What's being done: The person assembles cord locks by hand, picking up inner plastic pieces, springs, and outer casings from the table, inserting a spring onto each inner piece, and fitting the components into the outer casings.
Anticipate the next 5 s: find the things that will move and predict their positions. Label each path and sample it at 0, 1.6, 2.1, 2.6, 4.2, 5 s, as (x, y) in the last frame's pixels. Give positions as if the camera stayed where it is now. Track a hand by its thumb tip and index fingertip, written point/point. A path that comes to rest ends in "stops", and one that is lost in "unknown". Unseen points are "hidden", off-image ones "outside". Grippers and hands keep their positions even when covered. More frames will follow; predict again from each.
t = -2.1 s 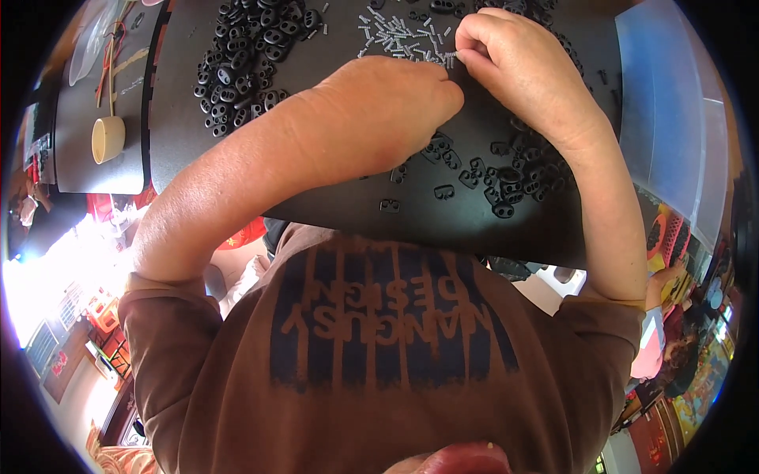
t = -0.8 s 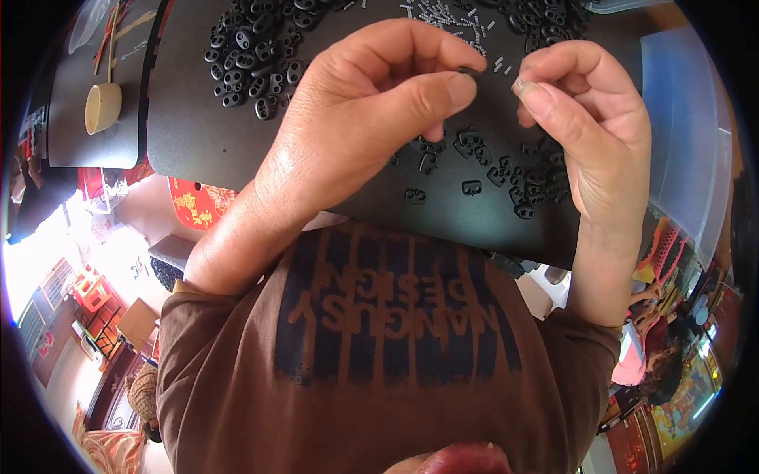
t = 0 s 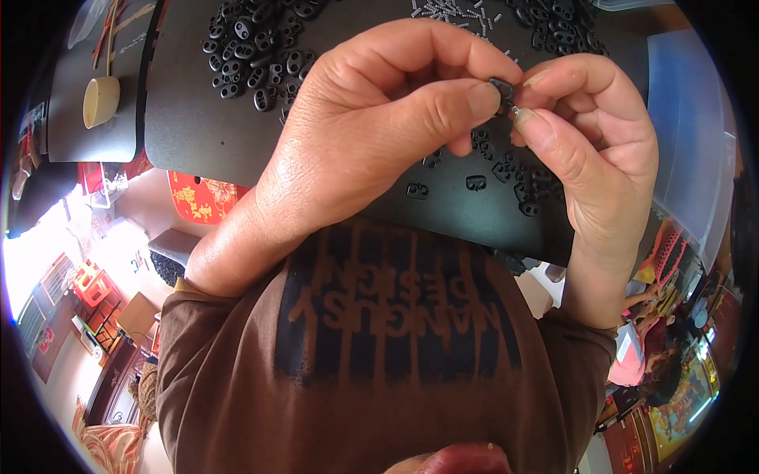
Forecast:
black plastic cord lock inner piece: (500, 95) (507, 82) (433, 60) (440, 85) (456, 113) (469, 115)
small metal spring: (516, 111) hidden (451, 64) (455, 87) (475, 119) (487, 122)
left hand: (484, 102)/(504, 75) (496, 98)/(501, 71) (426, 66)/(436, 39) (433, 89)/(442, 64) (447, 114)/(460, 93) unknown
right hand: (533, 117)/(534, 81) (529, 99)/(520, 86) (602, 134)/(601, 116) (582, 132)/(588, 118) (582, 132)/(583, 119) (594, 129)/(595, 119)

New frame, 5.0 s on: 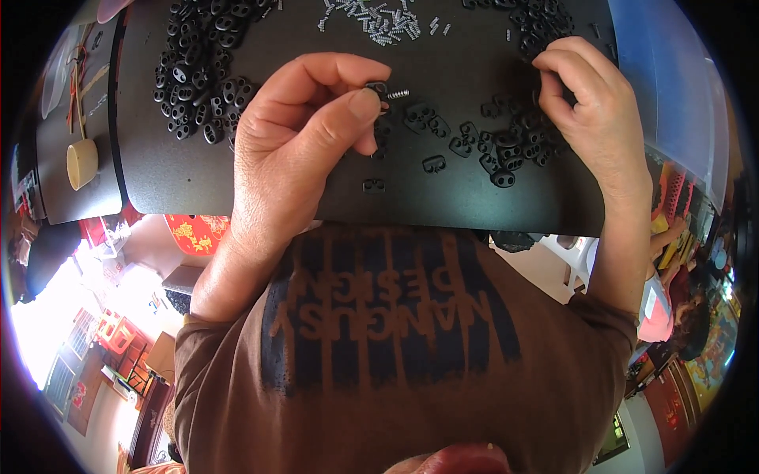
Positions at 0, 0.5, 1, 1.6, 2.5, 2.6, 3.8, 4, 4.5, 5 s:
black plastic cord lock inner piece: (387, 96) (396, 95) (444, 94) (406, 94) (395, 95) (397, 95) (402, 107) (407, 107) (413, 117) (411, 120)
small metal spring: (409, 97) (418, 97) (469, 91) (428, 89) (414, 98) (412, 98) hidden hidden (418, 98) (415, 99)
black oval cord lock casing: hidden (569, 107) (522, 92) (448, 77) (436, 82) (432, 83) (415, 93) (417, 93) (415, 98) (412, 98)
right hand: (556, 77)/(552, 65) (595, 104)/(570, 59) (492, 106)/(477, 53) (478, 92)/(451, 44) (456, 98)/(454, 54) (454, 99)/(453, 54) (446, 109)/(420, 71) (448, 107)/(425, 71) (418, 150)/(413, 71) (416, 155)/(409, 64)

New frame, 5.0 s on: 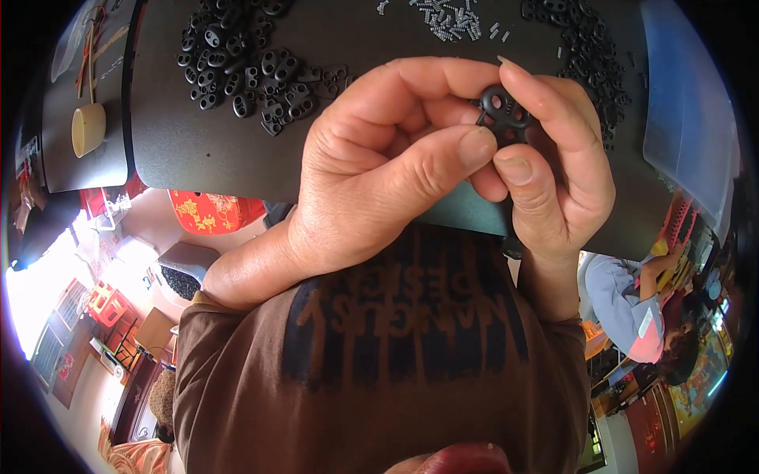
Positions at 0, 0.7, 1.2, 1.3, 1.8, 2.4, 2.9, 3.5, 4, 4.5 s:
black plastic cord lock inner piece: (500, 128) (505, 146) (507, 156) (505, 155) hidden hidden hidden hidden hidden hidden
black oval cord lock casing: (505, 107) (508, 126) (511, 142) (507, 142) (478, 140) (477, 130) hidden hidden hidden hidden
left hand: (482, 144)/(493, 76) (486, 171)/(492, 84) (483, 181)/(495, 102) (479, 178)/(489, 103) (466, 177)/(475, 104) (449, 161)/(458, 98) (457, 157)/(472, 113) (566, 86)/(568, 73) (579, 68)/(584, 58) (584, 50)/(584, 41)
right hand: (501, 165)/(503, 71) (516, 185)/(500, 90) (525, 192)/(508, 111) (523, 181)/(505, 111) (514, 167)/(487, 112) (477, 173)/(490, 105) unknown

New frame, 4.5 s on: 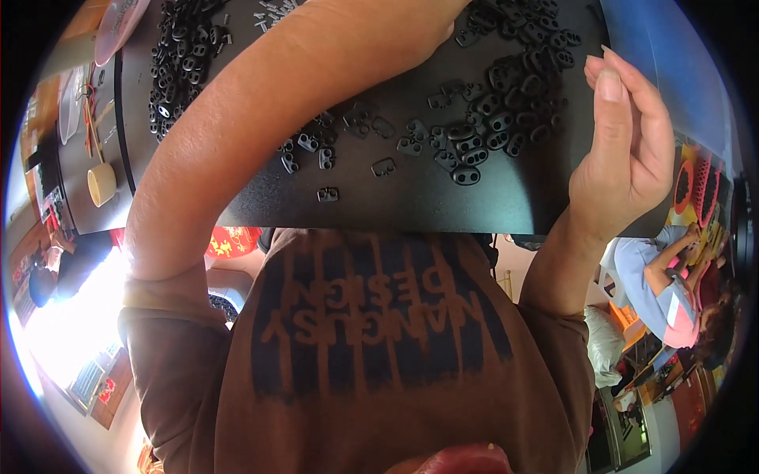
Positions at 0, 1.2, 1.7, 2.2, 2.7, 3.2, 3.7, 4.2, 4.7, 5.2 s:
black plastic cord lock inner piece: hidden hidden hidden (438, 101) (389, 112) (390, 113) (386, 109) (390, 108) (381, 105) (279, 101)
small metal spring: hidden (525, 131) (542, 120) (485, 105) (421, 114) (424, 110) (417, 110) (415, 107) (346, 96) (292, 92)
left hand: (450, 0)/outside (424, 94)/(432, 79) (450, 86)/(455, 69) (425, 119)/(435, 80) (378, 128)/(389, 95) (381, 130)/(392, 96) (385, 128)/(388, 93) (387, 128)/(390, 93) (371, 124)/(373, 93) (257, 122)/(270, 91)
right hand: (615, 83)/(617, 59) (552, 125)/(511, 121) (575, 108)/(530, 110) (525, 98)/(477, 100) (451, 105)/(428, 101) (458, 94)/(432, 97) (443, 97)/(428, 92) (441, 93)/(426, 94) (423, 104)/(406, 94) (490, 189)/(494, 177)

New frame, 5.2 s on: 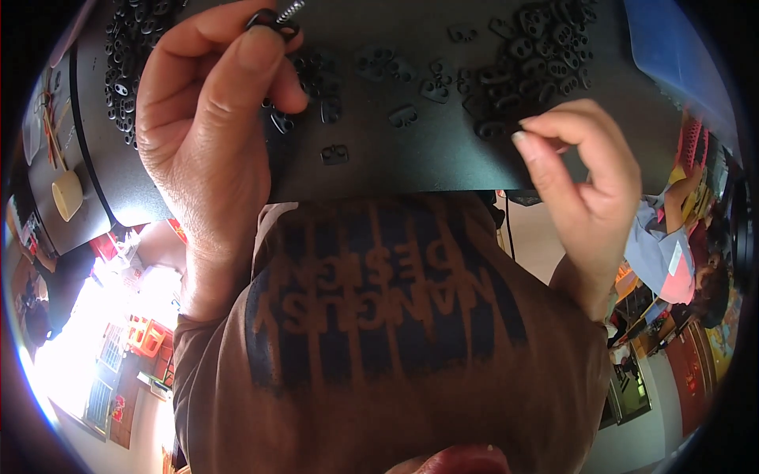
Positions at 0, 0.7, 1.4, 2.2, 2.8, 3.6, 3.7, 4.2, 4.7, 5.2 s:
black plastic cord lock inner piece: (272, 24) (325, 40) (279, 51) (215, 51) (282, 50) (305, 61) (303, 63) (306, 64) (313, 71) (314, 77)
small metal spring: (291, 11) (359, 33) (314, 32) (241, 31) (303, 36) (328, 51) (324, 54) hidden hidden hidden
black oval cord lock casing: hidden (490, 136) outside (311, 58) (349, 19) (351, 25) (349, 28) (328, 50) (332, 54) (326, 55)
left hand: (238, 54)/(258, 12) (320, 66)/(324, 24) (254, 78)/(272, 23) (190, 77)/(218, 20) (253, 56)/(279, 27) (289, 71)/(303, 44) (289, 71)/(303, 44) (296, 87)/(303, 33) (310, 105)/(307, 29) (304, 113)/(297, 23)
right hand: (532, 139)/(539, 125) (502, 147)/(510, 131) outside (360, 80)/(290, 15) (378, 2)/outside (376, 48)/outside (377, 44)/outside (349, 82)/(315, 8) (363, 80)/(329, 13) (353, 102)/(320, 13)

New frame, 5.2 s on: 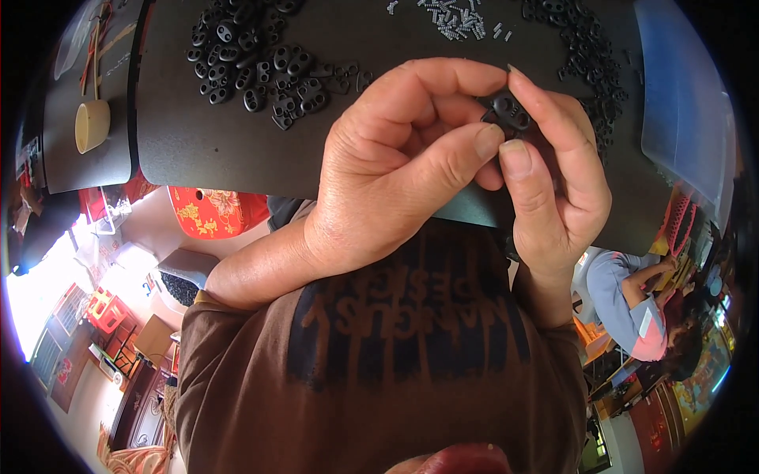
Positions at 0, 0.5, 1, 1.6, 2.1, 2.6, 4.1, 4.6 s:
black oval cord lock casing: (511, 111) (515, 111) (513, 118) (502, 120) (516, 130) hidden hidden hidden
left hand: (488, 141)/(492, 78) (495, 142)/(504, 82) (488, 145)/(494, 91) (481, 148)/(483, 92) (496, 160)/(500, 108) (510, 171)/(517, 143) (545, 69)/(549, 57) (521, 130)/(543, 116)
right hand: (516, 147)/(515, 83) (530, 147)/(511, 79) (536, 148)/(504, 87) (528, 147)/(504, 85) (526, 150)/(538, 113) unknown

